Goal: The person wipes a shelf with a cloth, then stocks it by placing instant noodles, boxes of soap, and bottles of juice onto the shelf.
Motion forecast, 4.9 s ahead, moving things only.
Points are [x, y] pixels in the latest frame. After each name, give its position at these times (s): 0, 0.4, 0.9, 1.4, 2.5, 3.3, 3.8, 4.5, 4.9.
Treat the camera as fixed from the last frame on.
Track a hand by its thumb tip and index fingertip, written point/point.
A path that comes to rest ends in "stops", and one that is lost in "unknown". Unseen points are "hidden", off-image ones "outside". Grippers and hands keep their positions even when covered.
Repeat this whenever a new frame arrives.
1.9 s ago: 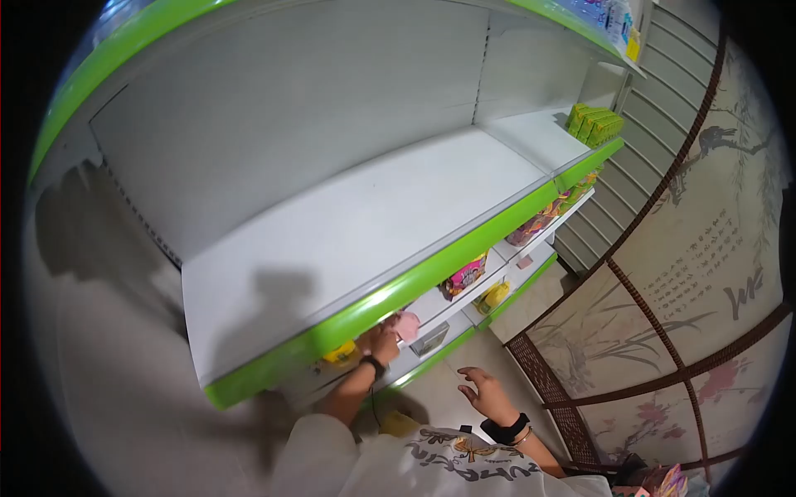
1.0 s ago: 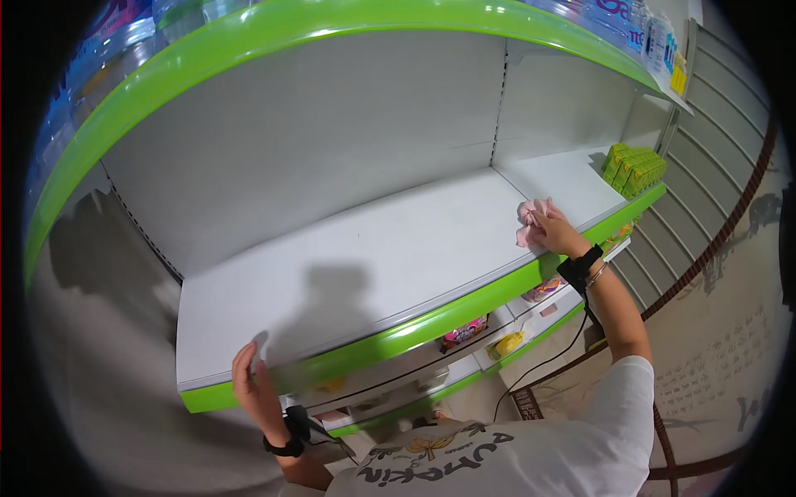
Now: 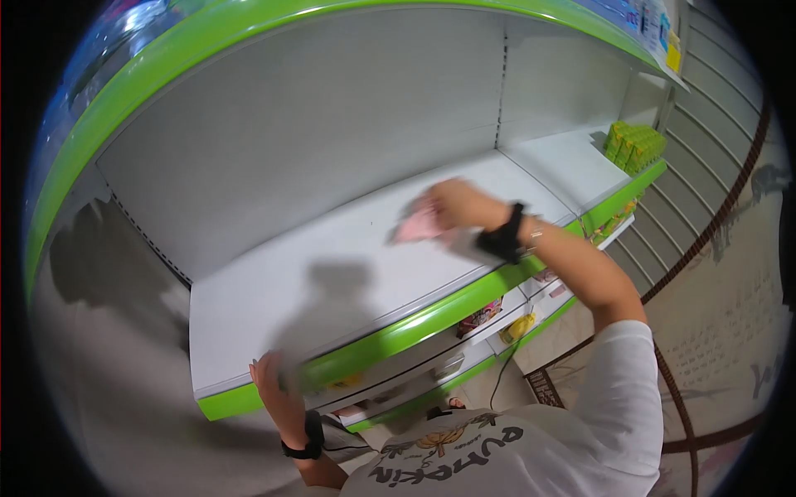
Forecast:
pink cloth: [420, 221] [509, 192] [287, 334] [512, 158] [196, 292] [220, 366] [473, 247] [491, 223] [259, 312]
left hand: [288, 369]/[280, 355] [294, 368]/[288, 358] [296, 368]/[292, 362] [299, 364]/[290, 357] [267, 487]/[258, 482] [230, 399]/[215, 386] [268, 375]/[261, 368] [314, 422]/[311, 416] [284, 486]/[282, 482]
right hand: [443, 221]/[429, 217] [497, 195]/[516, 200] [285, 330]/[295, 321] [500, 152]/[509, 150] [194, 297]/[203, 289] [237, 378]/[233, 373] [493, 250]/[483, 247] [500, 235]/[506, 232] [253, 348]/[252, 342]

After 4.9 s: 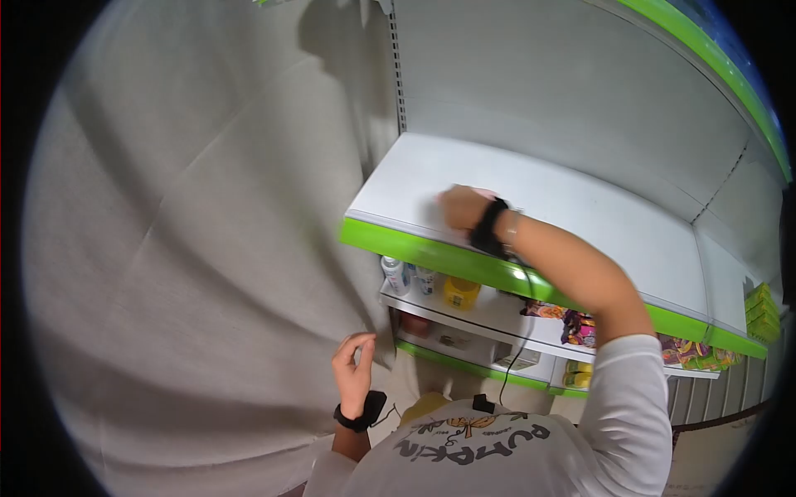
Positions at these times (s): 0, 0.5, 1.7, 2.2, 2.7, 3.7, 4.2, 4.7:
pink cloth: [479, 193] [375, 171] [504, 210] [344, 196] [497, 320] [495, 311] stops
left hand: [370, 342]/[372, 337] [344, 272]/[348, 262] [394, 306]/[395, 293] [347, 354]/[345, 344] [396, 355]/[398, 345] [545, 382]/[551, 378] [554, 483]/[559, 485] outside
right hand: [450, 214]/[450, 210] [367, 166]/[378, 167] [489, 193]/[490, 194] [341, 187]/[346, 190] [497, 326]/[496, 308] [537, 452]/[537, 450] outside outside

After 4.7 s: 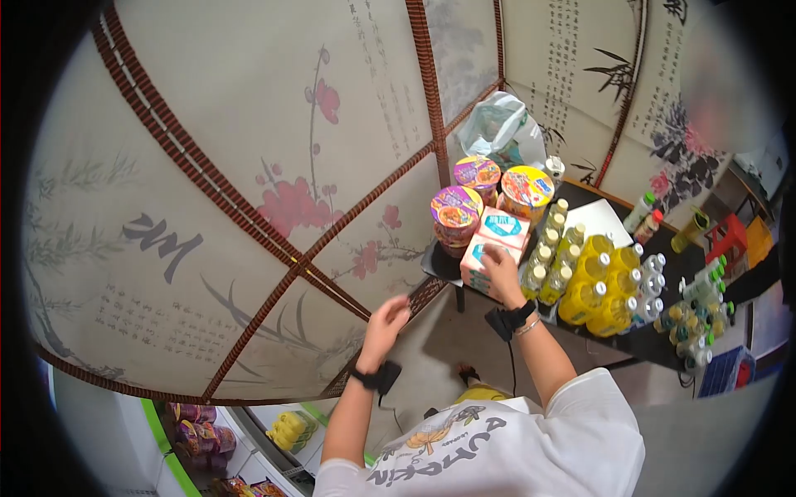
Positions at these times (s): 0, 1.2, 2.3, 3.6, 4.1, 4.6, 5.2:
purple instant noodle cup: [456, 212] [272, 435] hidden hidden hidden hidden hidden
purple instant noodle cup: [453, 242] [453, 242] [453, 242] [453, 242] [453, 242] [453, 242] [452, 226]
left hand: [408, 313]/[406, 299] [296, 461]/[264, 464] unknown
right hand: [482, 257]/[483, 249] [293, 422]/[274, 402] unknown

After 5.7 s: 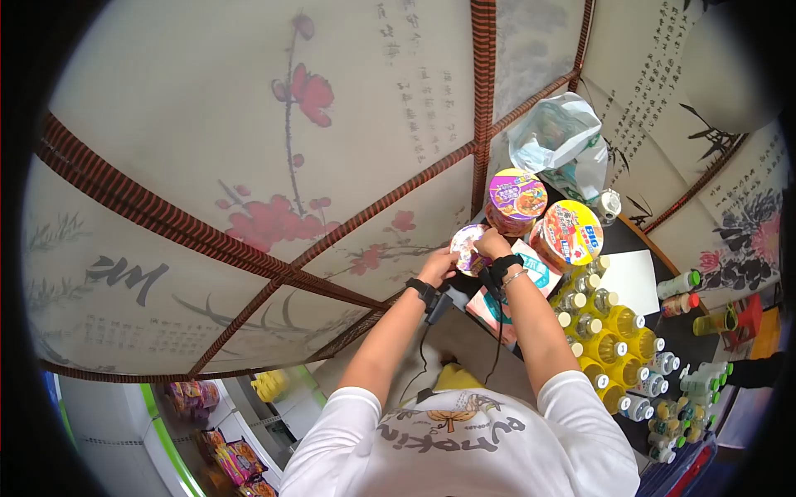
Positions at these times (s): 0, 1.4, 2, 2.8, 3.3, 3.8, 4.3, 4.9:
purple instant noodle cup: [471, 250] outside hidden hidden hidden hidden hidden hidden
left hand: [461, 252]/[463, 250] outside unknown
right hand: [473, 245]/[493, 233] outside unknown

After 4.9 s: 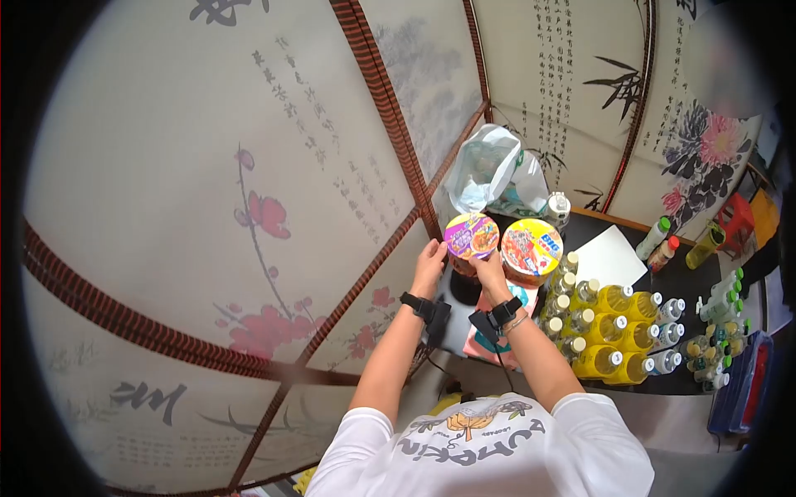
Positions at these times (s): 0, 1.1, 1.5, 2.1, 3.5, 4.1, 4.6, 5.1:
purple instant noodle cup: [471, 240] [338, 421] outside hidden hidden hidden hidden hidden
left hand: [444, 242]/[438, 239] [340, 449]/[320, 437] outside unknown
right hand: [470, 256]/[477, 242] [362, 425]/[348, 405] outside unknown

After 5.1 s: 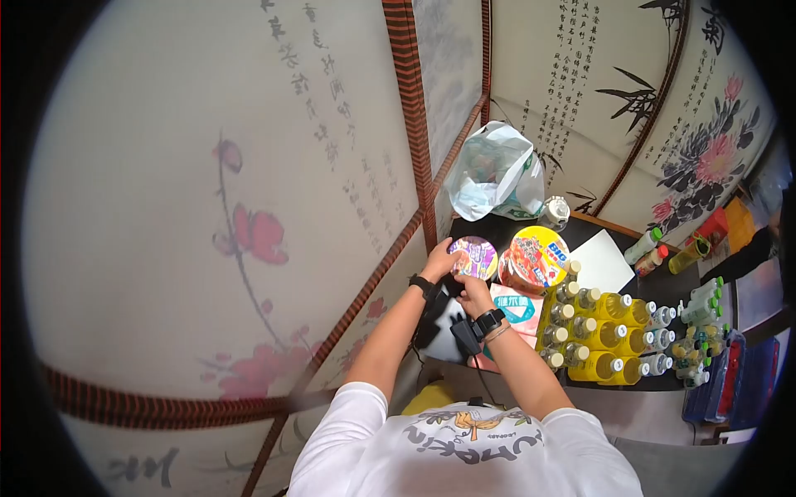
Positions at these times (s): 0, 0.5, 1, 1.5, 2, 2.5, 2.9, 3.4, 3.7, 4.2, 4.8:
purple instant noodle cup: [471, 260] [464, 274] [412, 377] outside hidden hidden hidden hidden hidden hidden hidden
left hand: [460, 253]/[449, 238] [448, 269]/[443, 255] [402, 391]/[385, 379] outside unknown
right hand: [456, 275]/[456, 272] [457, 282]/[456, 280] [431, 386]/[426, 386] outside unknown

